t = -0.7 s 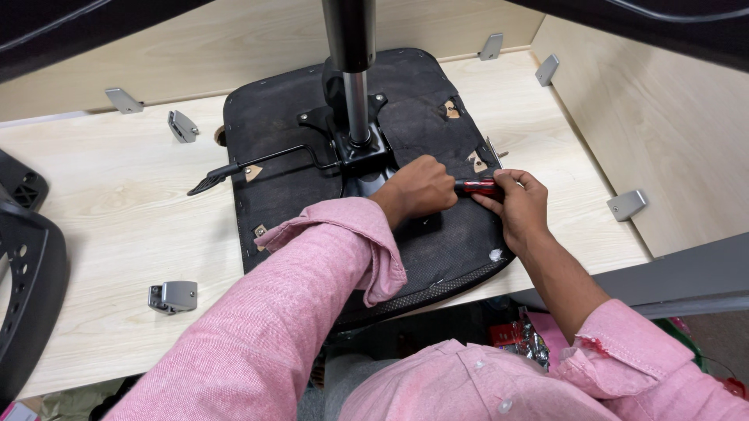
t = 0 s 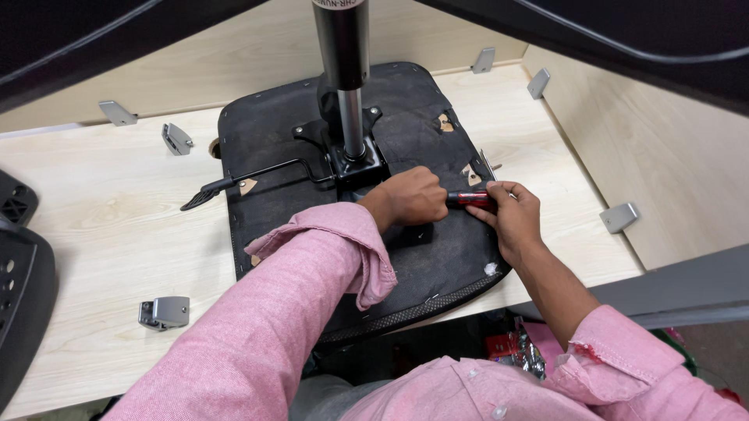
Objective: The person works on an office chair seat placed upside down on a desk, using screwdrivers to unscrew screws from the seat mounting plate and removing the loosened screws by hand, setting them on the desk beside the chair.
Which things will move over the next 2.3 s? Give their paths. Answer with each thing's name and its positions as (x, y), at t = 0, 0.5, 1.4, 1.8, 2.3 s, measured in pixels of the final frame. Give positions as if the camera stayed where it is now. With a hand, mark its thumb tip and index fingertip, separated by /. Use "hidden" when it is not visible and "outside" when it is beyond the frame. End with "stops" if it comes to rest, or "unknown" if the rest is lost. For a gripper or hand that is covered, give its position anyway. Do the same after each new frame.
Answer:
red and black handled screwdriver: (453, 199) (451, 200) (439, 196) (456, 170) (443, 171)
left hand: (429, 208)/(419, 210) (427, 206)/(416, 206) (418, 208)/(421, 200) (416, 218)/(413, 209) (420, 211)/(417, 203)
right hand: (492, 184)/(487, 189) (493, 183)/(487, 190) (447, 220)/(458, 225) (439, 212)/(453, 206) (433, 205)/(443, 207)

